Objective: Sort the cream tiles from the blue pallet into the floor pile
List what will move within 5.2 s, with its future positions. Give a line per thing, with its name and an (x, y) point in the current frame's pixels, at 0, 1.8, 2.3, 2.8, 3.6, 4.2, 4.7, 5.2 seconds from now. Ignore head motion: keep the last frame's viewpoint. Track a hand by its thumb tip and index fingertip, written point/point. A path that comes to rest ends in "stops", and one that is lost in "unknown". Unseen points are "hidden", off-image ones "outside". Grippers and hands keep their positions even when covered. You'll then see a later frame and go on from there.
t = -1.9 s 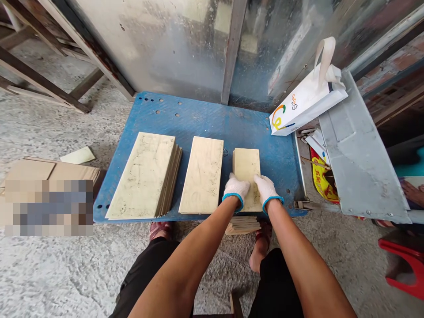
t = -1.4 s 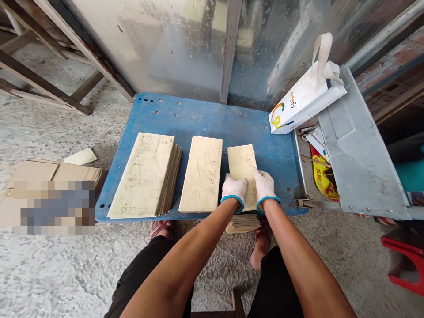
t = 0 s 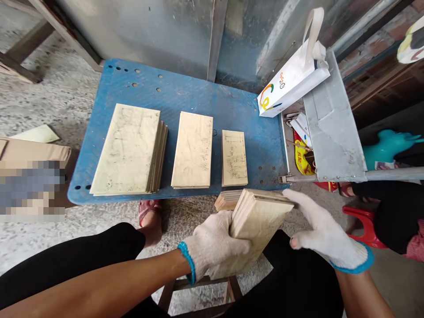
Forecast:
bunch of small cream tiles: (252, 231) (231, 217) (230, 212) (232, 211) stops
bunch of small cream tiles: (234, 158) (234, 158) (234, 158) (234, 158) (234, 158) (228, 153) (235, 153) (266, 182)
right hand: (287, 237)/(284, 191) (240, 228)/(238, 218) (239, 219)/(235, 209) (256, 170)/(255, 173) (241, 159)/(238, 164) (238, 150)/(238, 159) (247, 149)/(245, 161) (282, 187)/(271, 185)

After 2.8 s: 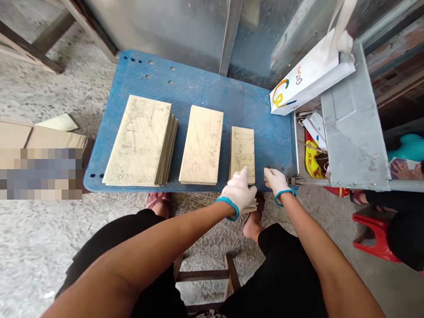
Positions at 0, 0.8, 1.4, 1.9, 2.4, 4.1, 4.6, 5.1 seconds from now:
bunch of small cream tiles: (242, 155) (242, 155) (237, 151) (243, 151) (276, 183) (236, 225) (235, 220) (240, 217)
left hand: (252, 191)/(245, 174) (244, 172)/(236, 164) (242, 169)/(233, 163) (248, 169)/(240, 162) (283, 175)/(274, 164) unknown
right hand: (264, 169)/(263, 172) (250, 157)/(246, 163) (247, 148)/(246, 157) (257, 147)/(253, 159) (293, 190)/(281, 187) (244, 235)/(242, 227) (243, 229)/(242, 227) (258, 174)/(256, 174)

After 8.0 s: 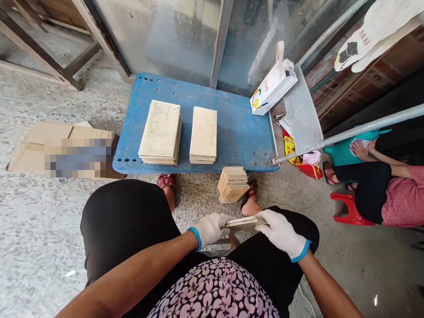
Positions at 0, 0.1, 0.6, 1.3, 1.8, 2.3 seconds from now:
bunch of small cream tiles: (244, 223) (241, 225) (230, 201) (232, 196) (229, 195) (227, 205)
left hand: (227, 232)/(235, 222) (224, 232)/(232, 220) (213, 241)/(217, 233) (218, 235)/(220, 228) unknown
right hand: (258, 227)/(255, 223) (255, 229)/(252, 226) (238, 207)/(238, 205) (238, 199)/(238, 198) (233, 201)/(231, 201) (222, 224)/(220, 226)

